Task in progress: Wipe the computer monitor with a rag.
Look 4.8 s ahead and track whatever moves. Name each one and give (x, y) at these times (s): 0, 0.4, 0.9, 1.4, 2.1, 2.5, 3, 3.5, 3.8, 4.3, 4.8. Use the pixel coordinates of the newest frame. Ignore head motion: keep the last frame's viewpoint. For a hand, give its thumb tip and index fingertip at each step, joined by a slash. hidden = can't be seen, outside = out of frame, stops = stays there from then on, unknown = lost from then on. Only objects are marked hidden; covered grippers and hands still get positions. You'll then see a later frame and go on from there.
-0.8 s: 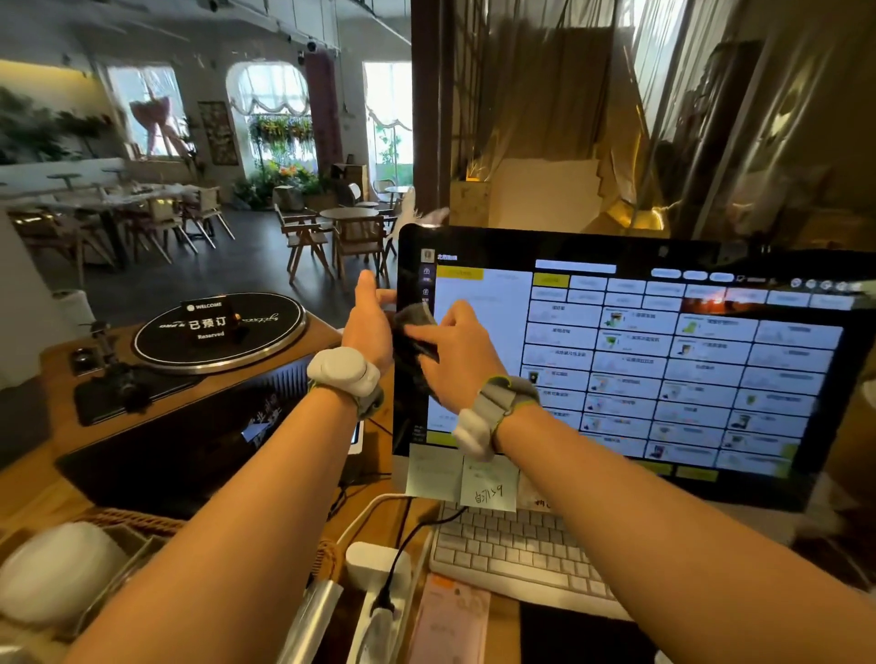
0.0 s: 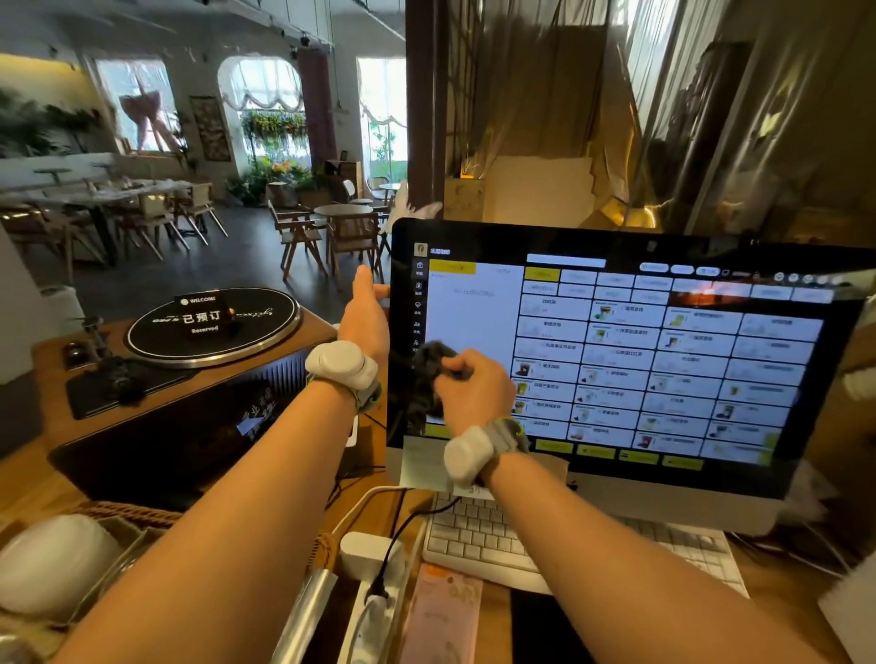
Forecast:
dark gray rag: (428, 376) (442, 330) (490, 264) (507, 293) (569, 255) (545, 389) (578, 400) (663, 270) (629, 424) (667, 379) (764, 273)
left hand: (363, 263)/(407, 293) (366, 260)/(408, 292) (398, 213)/(411, 215) (445, 231)/(488, 199) (479, 222)/(513, 201) (486, 231)/(516, 207) (527, 234)/(562, 213) (559, 236)/(589, 219) (578, 237)/(594, 226) (609, 239)/(626, 228) (661, 231)/(674, 228)
right hand: (442, 376)/(440, 367) (462, 327)/(456, 320) (506, 255)/(508, 234) (522, 284)/(522, 267) (586, 251)/(589, 230) (557, 384)/(553, 371) (590, 399)/(585, 379) (682, 273)/(682, 247) (644, 424)/(633, 406) (683, 381)/(670, 367) (790, 265)/(783, 241)

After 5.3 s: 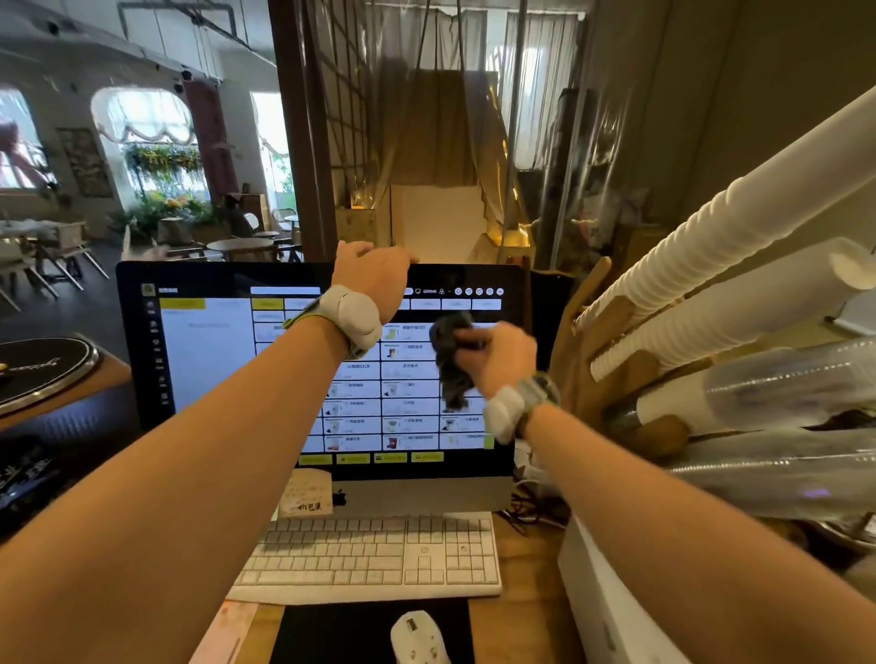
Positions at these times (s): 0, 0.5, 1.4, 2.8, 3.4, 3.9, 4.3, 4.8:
dark gray rag: (450, 355) (479, 424) (490, 491) (503, 511) (523, 559) (518, 571) (525, 646) outside
left hand: (391, 255)/(407, 246) (430, 278)/(444, 267) (457, 417)/(463, 418) (497, 422)/(511, 430) (506, 526)/(492, 496) (487, 538)/(490, 543) (496, 604)/(491, 593) (438, 607)/(410, 621)
right hand: (460, 352)/(455, 336) (483, 423)/(481, 409) (494, 485)/(491, 479) (526, 495)/(514, 477) (525, 526)/(542, 482) (535, 546)/(539, 546) (548, 599)/(551, 597) (468, 617)/(482, 624)

